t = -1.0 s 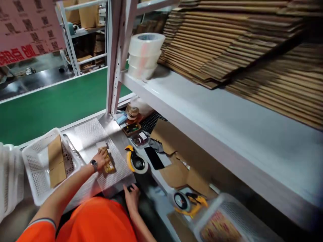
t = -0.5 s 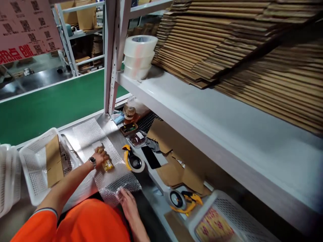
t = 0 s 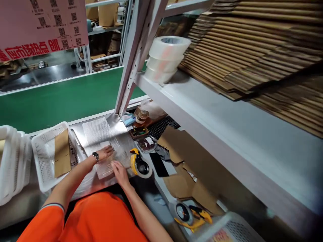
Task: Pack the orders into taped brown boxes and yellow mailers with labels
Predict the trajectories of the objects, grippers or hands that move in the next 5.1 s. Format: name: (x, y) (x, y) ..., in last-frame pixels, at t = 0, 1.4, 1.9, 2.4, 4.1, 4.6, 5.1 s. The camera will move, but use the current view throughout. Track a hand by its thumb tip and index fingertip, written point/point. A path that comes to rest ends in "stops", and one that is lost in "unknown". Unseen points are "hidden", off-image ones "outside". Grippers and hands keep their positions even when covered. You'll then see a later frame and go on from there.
clear bubble wrap sheet: (102, 149) (112, 142) (116, 152) (114, 152) (112, 159) (105, 160) (108, 157)
small yellow-brown packet: (107, 159) (113, 151) (114, 156) hidden hidden hidden hidden
yellow tape dispenser with clear tape: (140, 165) (140, 165) (140, 165) (140, 165) (142, 162) (111, 149) (131, 197)
left hand: (108, 157)/(113, 155) (100, 128)/(97, 127) (107, 157)/(114, 157) (110, 167)/(114, 167) (112, 174)/(116, 168) (112, 172)/(116, 167) (110, 171)/(114, 166)

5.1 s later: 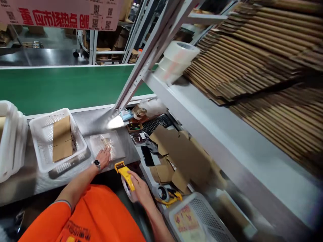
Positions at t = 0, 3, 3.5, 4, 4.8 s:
clear bubble wrap sheet: (107, 146) (109, 153) (109, 151) (109, 156) (112, 150)
yellow tape dispenser with clear tape: (126, 180) (138, 145) stops
left hand: (108, 158)/(111, 154) (110, 161)/(112, 151) (109, 159)/(113, 151) (106, 157)/(106, 159) (109, 150)/(110, 148)
right hand: (131, 174)/(126, 171) (115, 163)/(119, 165) unknown

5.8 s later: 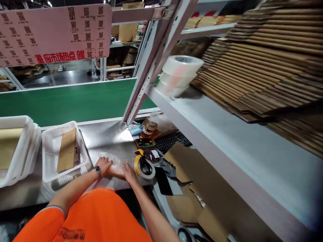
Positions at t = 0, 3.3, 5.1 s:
clear bubble wrap sheet: (115, 168) (119, 176) (115, 171)
left hand: (106, 170)/(111, 162) (113, 174)/(117, 169) (116, 174)/(117, 168)
right hand: (123, 166)/(120, 166) (139, 172)/(139, 165) unknown

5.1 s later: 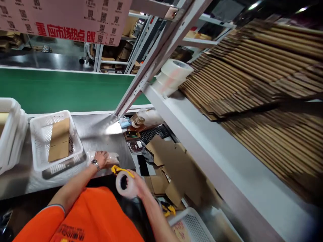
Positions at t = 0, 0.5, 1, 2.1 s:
clear bubble wrap sheet: (107, 159) (99, 160) (96, 161) (104, 156)
yellow tape dispenser with clear tape: hidden (114, 158) (103, 162) hidden
left hand: (108, 161)/(109, 156) (95, 163)/(97, 159) (96, 160)/(96, 161) (98, 160)/(98, 151)

